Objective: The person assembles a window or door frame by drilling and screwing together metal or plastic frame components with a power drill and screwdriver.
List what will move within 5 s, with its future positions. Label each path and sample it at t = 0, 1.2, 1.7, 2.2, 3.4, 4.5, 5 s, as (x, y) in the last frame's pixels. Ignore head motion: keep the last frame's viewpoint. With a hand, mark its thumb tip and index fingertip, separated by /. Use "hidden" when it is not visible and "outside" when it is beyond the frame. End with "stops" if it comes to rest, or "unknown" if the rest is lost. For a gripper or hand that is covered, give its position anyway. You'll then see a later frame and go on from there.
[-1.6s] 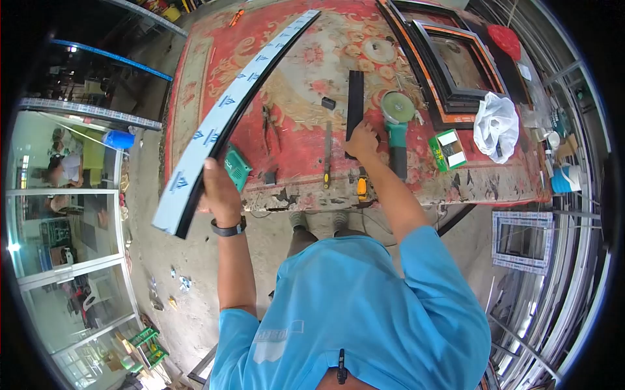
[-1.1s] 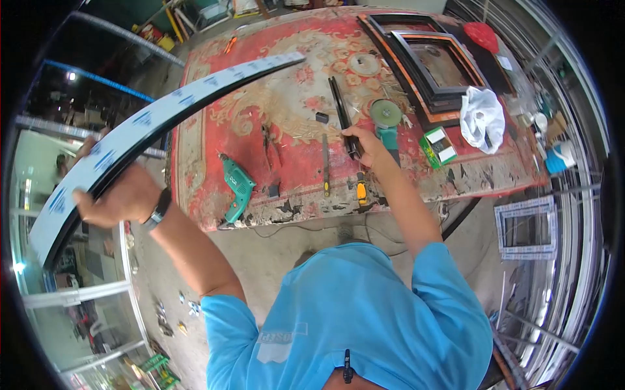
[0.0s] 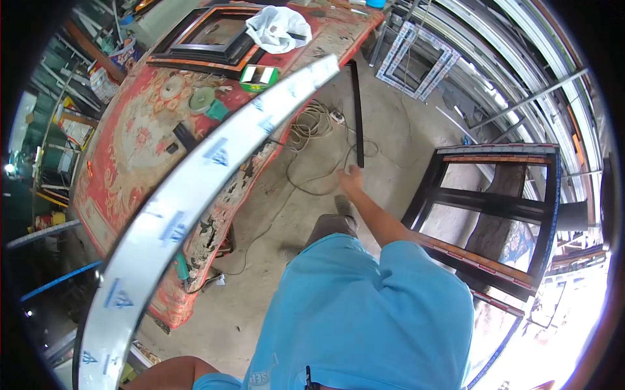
long aluminium profile with white printed film: (186, 195) (324, 144) (319, 148) (329, 108) (335, 109) (320, 91) (299, 132)
black L-shaped frame section: (357, 112) (361, 130) (361, 126) (385, 101) (507, 101) (440, 54) (365, 62)
right hand: (345, 169)/(357, 168) (358, 162)/(367, 160) (356, 153)/(362, 154) (378, 154)/(380, 157) (469, 107)/(475, 108) (423, 83)/(425, 87) (363, 89)/(366, 80)

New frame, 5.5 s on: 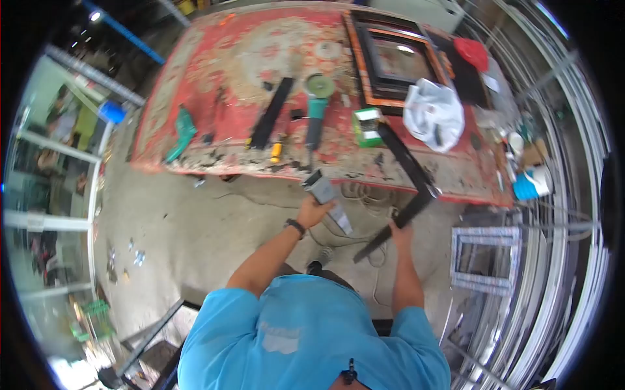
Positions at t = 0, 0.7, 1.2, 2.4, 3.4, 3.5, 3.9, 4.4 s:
long aluminium profile with white printed film: (328, 200) (334, 202) (322, 184) (168, 141) (196, 139) (196, 142) (204, 152) (204, 152)
short black profile: (271, 113) (271, 113) (271, 113) (260, 104) (203, 79) (201, 86) (202, 99) (210, 106)
black L-shaped frame section: (412, 210) (433, 190) (417, 177) stops
left hand: (334, 203)/(333, 195) (336, 202)/(334, 197) (324, 186)/(319, 181) (173, 146)/(173, 135) (202, 143)/(197, 133) (203, 144)/(199, 135) (211, 154)/(206, 143) (209, 157)/(203, 144)
right hand: (390, 220)/(401, 215) (416, 192)/(434, 194) (355, 230)/(377, 216) (249, 117)/(254, 117) (188, 80)/(190, 87) (186, 87)/(189, 95) (187, 103)/(192, 108) (192, 117)/(201, 117)

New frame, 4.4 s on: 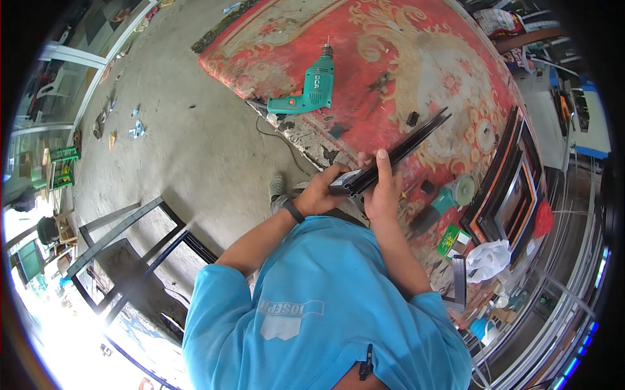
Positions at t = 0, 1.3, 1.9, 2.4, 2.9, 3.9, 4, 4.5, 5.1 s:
long aluminium profile with white printed film: (344, 182) (338, 179) (339, 187) (339, 193) (360, 206) (347, 198) (345, 198) (344, 202) (333, 188)
short black profile: (400, 149) (395, 150) (425, 160) (425, 154) (430, 154) (404, 135) (399, 133) (406, 142) (400, 155)
left hand: (346, 195)/(351, 172) (349, 187)/(357, 161) (371, 192)/(374, 180) (378, 193)/(379, 165) (391, 201)/(384, 166) (371, 193)/(360, 163) (360, 190)/(354, 160) (357, 176)/(358, 151) (375, 161)/(375, 163)
right hand: (379, 153)/(381, 151) (363, 172)/(376, 155) (381, 188)/(402, 167) (401, 203)/(413, 189) (489, 270)/(492, 270) (453, 240)/(455, 228) (429, 245)/(433, 229) (417, 267)/(428, 257) (371, 299)/(384, 286)

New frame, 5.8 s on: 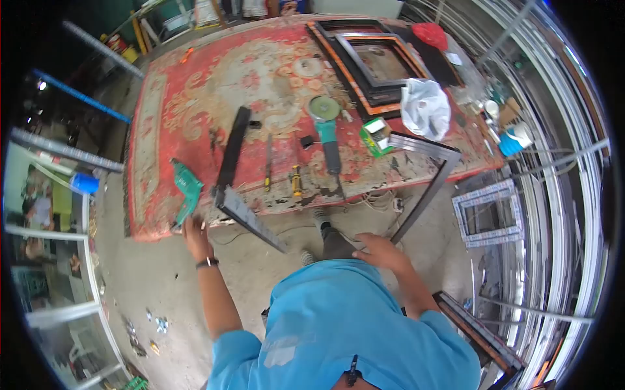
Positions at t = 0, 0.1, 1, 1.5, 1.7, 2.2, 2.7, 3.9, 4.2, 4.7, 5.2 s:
left hand: (189, 220)/(191, 214) (208, 246)/(212, 242) (280, 283)/(281, 285) (362, 349)/(365, 348) (362, 349)/(365, 347) (268, 385)/(270, 381) outside outside outside outside outside
right hand: (354, 255)/(357, 237) (353, 256)/(355, 238) (353, 253)/(341, 242) (299, 308)/(284, 302) (289, 348)/(274, 343) (246, 362)/(236, 353) (162, 370)/(158, 365) outside outside outside outside

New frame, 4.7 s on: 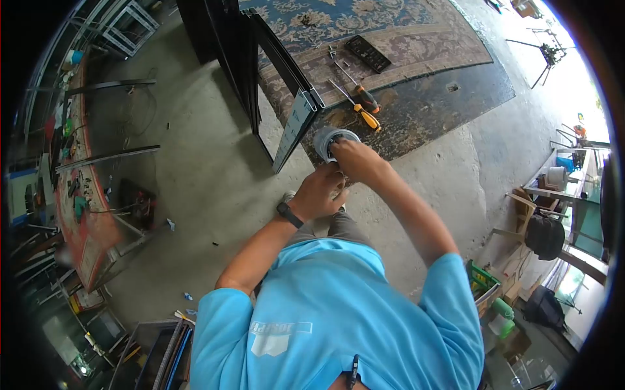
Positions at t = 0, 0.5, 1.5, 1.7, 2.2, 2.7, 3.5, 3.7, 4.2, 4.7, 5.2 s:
left hand: (345, 192)/(341, 183) (334, 185)/(329, 175) (320, 174)/(310, 161) (330, 168)/(319, 153) (337, 156)/(335, 149) (338, 184)/(338, 175) (304, 213)/(305, 213) (310, 210)/(310, 211) (312, 205)/(313, 205) (343, 181)/(339, 170) (258, 206)/(255, 202)
right hand: (343, 163)/(335, 154) (331, 151)/(328, 147) (335, 141)/(333, 140) (343, 145)/(341, 144) (362, 154)/(351, 158) (358, 184)/(354, 184) (332, 150)/(328, 145) (330, 150)/(328, 145) (336, 143)/(330, 137) (350, 180)/(346, 174) (280, 174)/(270, 177)

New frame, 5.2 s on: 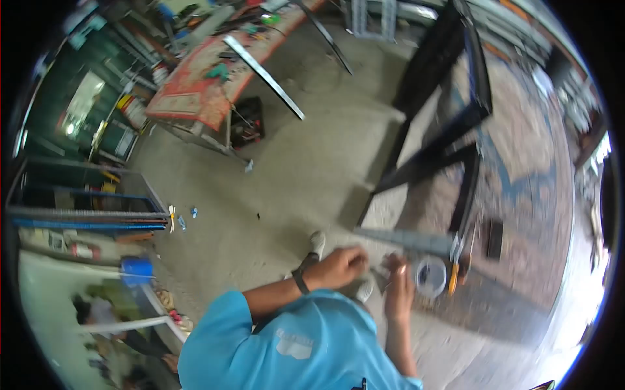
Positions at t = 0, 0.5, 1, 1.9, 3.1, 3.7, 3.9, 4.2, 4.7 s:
long aluminium profile with white printed film: (266, 77) (266, 77) (266, 77) (266, 77) (255, 90) (277, 55) (282, 49) (291, 42) (293, 45)
black L-shaped frame section: (322, 31) (322, 31) (322, 31) (322, 31) (324, 20) (320, 18) (314, 25) (310, 23) (309, 26)
screwdriver with yellow and black handle: hidden hidden (257, 38) (257, 38) (223, 50) (249, 22) (254, 18) (262, 15) (264, 19)
left hand: (366, 266)/(365, 261) (273, 150)/(279, 146) (282, 64)/(283, 65) (250, 36)/(247, 38) (236, 43)/(233, 46) (258, 14)/(253, 18) (262, 10)/(257, 14) (268, 9)/(262, 11) (269, 13)/(264, 15)
right hand: (400, 268)/(389, 258) (295, 159)/(285, 161) (303, 80)/(303, 83) (270, 21)/(272, 22) (281, 5)/(282, 7) outside outside/(279, 1) outside/(272, 1) (266, 1)/(268, 3)

